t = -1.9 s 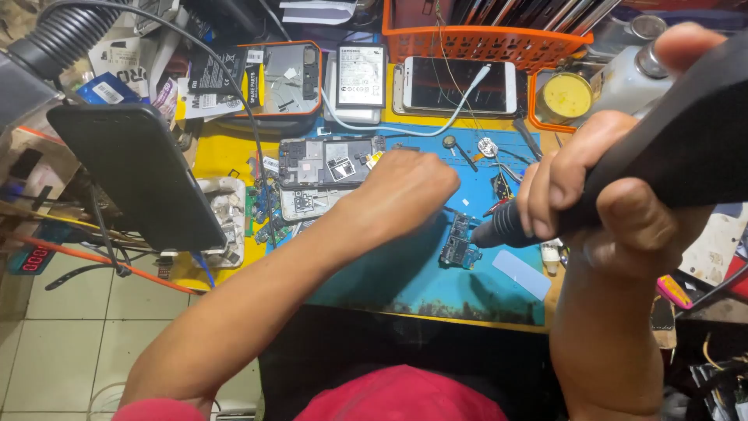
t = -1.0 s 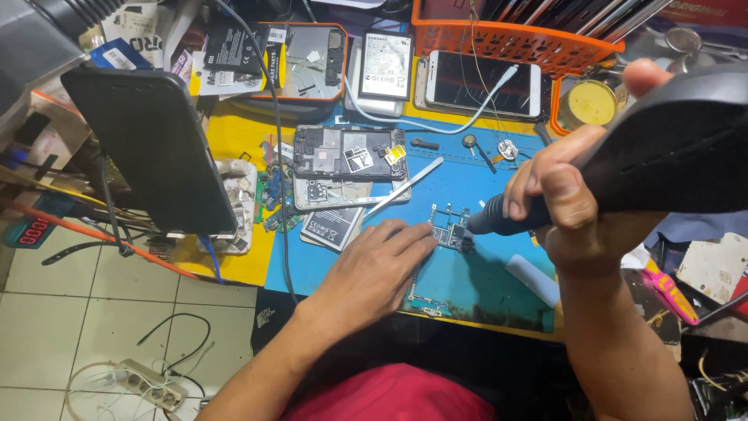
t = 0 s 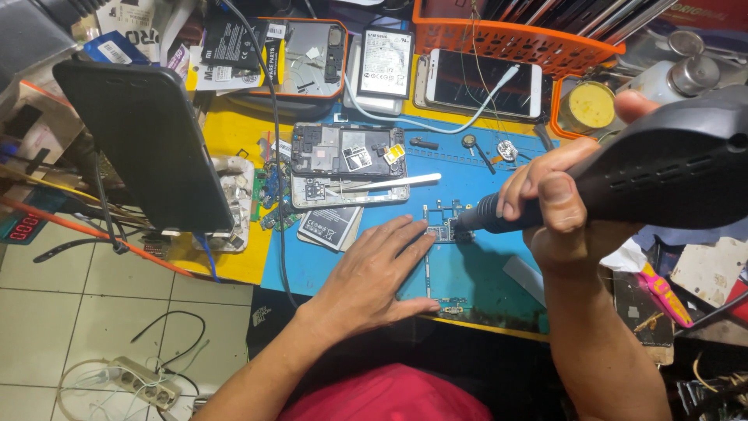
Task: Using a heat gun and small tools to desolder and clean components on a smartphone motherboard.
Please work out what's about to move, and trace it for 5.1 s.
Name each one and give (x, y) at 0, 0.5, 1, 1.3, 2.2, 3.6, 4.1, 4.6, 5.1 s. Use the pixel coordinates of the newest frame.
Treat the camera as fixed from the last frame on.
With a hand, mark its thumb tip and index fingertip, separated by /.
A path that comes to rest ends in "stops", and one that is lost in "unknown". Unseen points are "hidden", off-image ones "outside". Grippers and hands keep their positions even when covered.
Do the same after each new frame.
black heat gun: (633, 175) (621, 177) (624, 182) (623, 182) (626, 185) (615, 193) stops
right hand: (549, 166)/(615, 105) (541, 173)/(606, 107) (557, 173)/(628, 112) (556, 168)/(633, 109) (573, 178)/(556, 191) (543, 186)/(606, 127) stops

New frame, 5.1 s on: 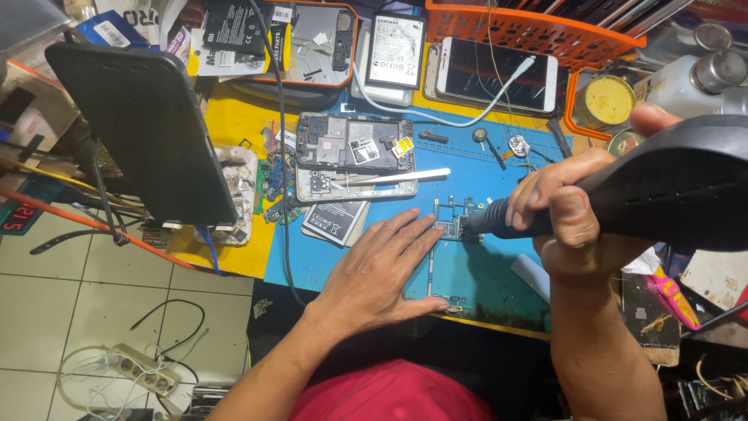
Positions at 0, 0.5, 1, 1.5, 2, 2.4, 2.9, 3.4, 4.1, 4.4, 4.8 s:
black heat gun: (637, 191) (657, 185) (666, 183) (662, 177) stops
metal tweezers: (401, 177) (428, 174) (422, 190) (415, 212) (416, 223) (415, 232) stops
left hand: (447, 306)/(442, 228) (426, 181)/(420, 168) (433, 162)/(429, 158) (401, 211)/(395, 205) (404, 229)/(396, 217) (400, 241)/(405, 228) (397, 237)/(400, 231) stops
right hand: (562, 184)/(634, 121) (575, 173)/(653, 112) (591, 169)/(664, 110) (590, 172)/(664, 107) (584, 165)/(658, 108) (585, 164)/(659, 109) (580, 172)/(654, 112) (577, 169)/(654, 110) (585, 169)/(656, 113) (587, 163)/(664, 107) (595, 162)/(675, 108)

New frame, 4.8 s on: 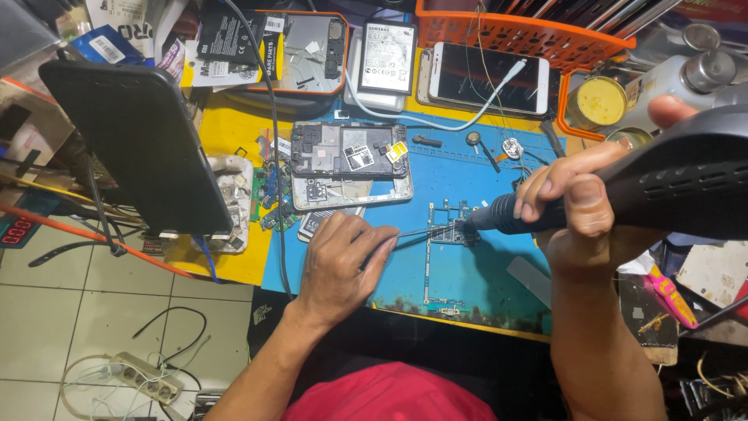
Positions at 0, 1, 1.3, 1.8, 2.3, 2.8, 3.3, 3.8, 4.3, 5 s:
black heat gun: (645, 181) (635, 187) (631, 188) (634, 186) (635, 189) (635, 185) (635, 189) (639, 188) (649, 190) (639, 189)
metal tweezers: (407, 236) (404, 232) (403, 230) (401, 230) (400, 229) (401, 229) (401, 229) (402, 230) (382, 235) (387, 236)
left hand: (393, 238)/(395, 234) (386, 237)/(388, 233) (385, 235)/(385, 233) (385, 235)/(385, 233) (384, 234)/(384, 233) (383, 234)/(384, 232) (382, 236)/(384, 234) (381, 237)/(384, 234) (362, 247)/(365, 242) (366, 250)/(369, 243)
right hand: (582, 166)/(659, 112) (564, 174)/(640, 117) (561, 185)/(626, 121) (567, 177)/(631, 115) (562, 178)/(629, 118) (557, 180)/(622, 119) (550, 185)/(604, 122) (542, 182)/(606, 120) (547, 187)/(605, 122) (541, 189)/(599, 123)

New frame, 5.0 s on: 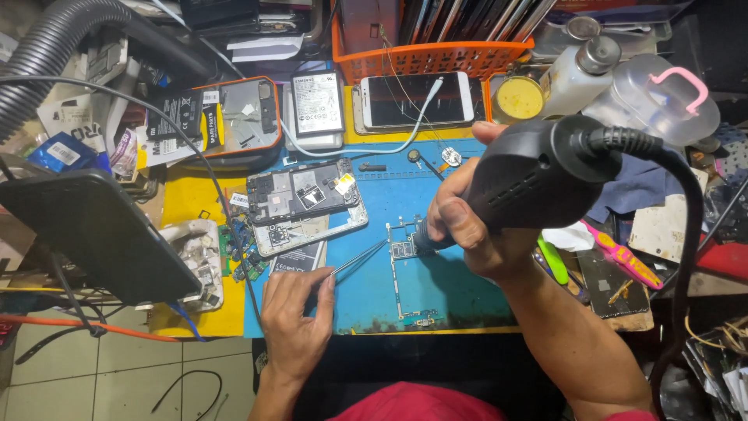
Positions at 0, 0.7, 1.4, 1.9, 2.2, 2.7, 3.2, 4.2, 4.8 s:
black heat gun: (522, 181) (538, 176) (524, 185) stops
metal tweezers: (348, 263) (338, 269) (323, 277) (328, 273) (328, 273) (328, 273) (322, 270) (336, 251) (336, 251)
left hand: (331, 280)/(333, 273) (334, 276)/(334, 273) (339, 280)/(336, 268) (339, 281)/(338, 270) (339, 280)/(339, 271) (339, 280)/(338, 271) (334, 283)/(334, 274) (413, 323)/(392, 273) (413, 322)/(393, 272)
right hand: (445, 198)/(477, 132) (456, 185)/(495, 122) (454, 183)/(501, 121) (456, 185)/(501, 125) (454, 184)/(501, 124) (454, 184)/(501, 124) (457, 185)/(502, 127) (451, 193)/(492, 132) (453, 190)/(497, 131)

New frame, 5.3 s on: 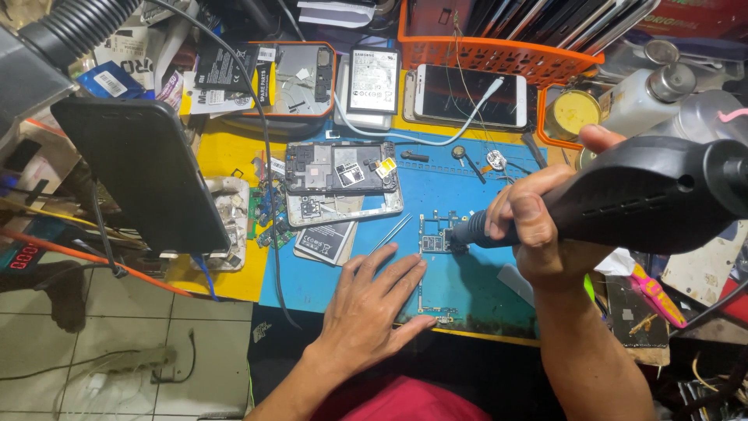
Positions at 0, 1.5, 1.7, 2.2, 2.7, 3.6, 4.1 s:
black heat gun: (602, 201) (596, 202) (594, 202) (597, 201) (607, 204) (628, 195) (596, 192)
left hand: (434, 319)/(422, 265) (438, 324)/(425, 248) (439, 329)/(424, 240) (425, 268)/(418, 221) (433, 220)/(427, 204) (425, 215)/(427, 204) (427, 221)/(424, 209)
right hand: (523, 190)/(582, 136) (512, 194)/(564, 138) (511, 195)/(555, 149) (511, 194)/(542, 158) (522, 195)/(578, 138) (537, 186)/(601, 124) (502, 186)/(538, 155)

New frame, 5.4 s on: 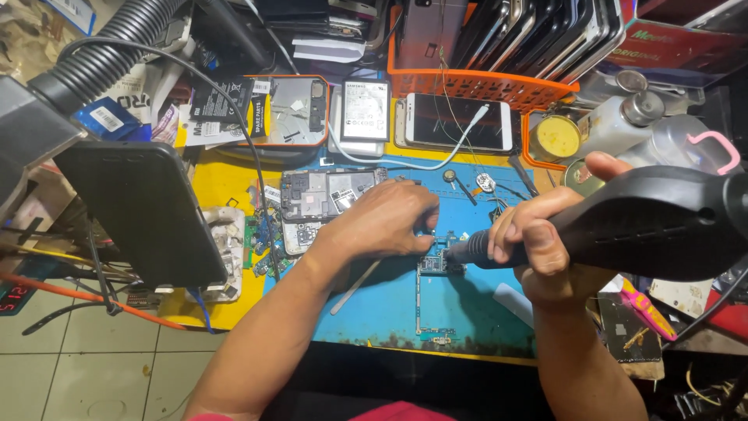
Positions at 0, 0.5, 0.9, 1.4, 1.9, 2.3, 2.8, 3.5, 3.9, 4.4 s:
black heat gun: (614, 225) (622, 237) (625, 240) (610, 233) (604, 227) (591, 226) (595, 227) (598, 224) stops
right hand: (536, 220)/(591, 163) (543, 234)/(606, 177) (554, 234)/(619, 175) (532, 226)/(592, 172) (529, 215)/(583, 162) (519, 219)/(571, 165) (522, 216)/(575, 166) (524, 214)/(577, 162) (529, 211)/(584, 161) (533, 215)/(588, 166)

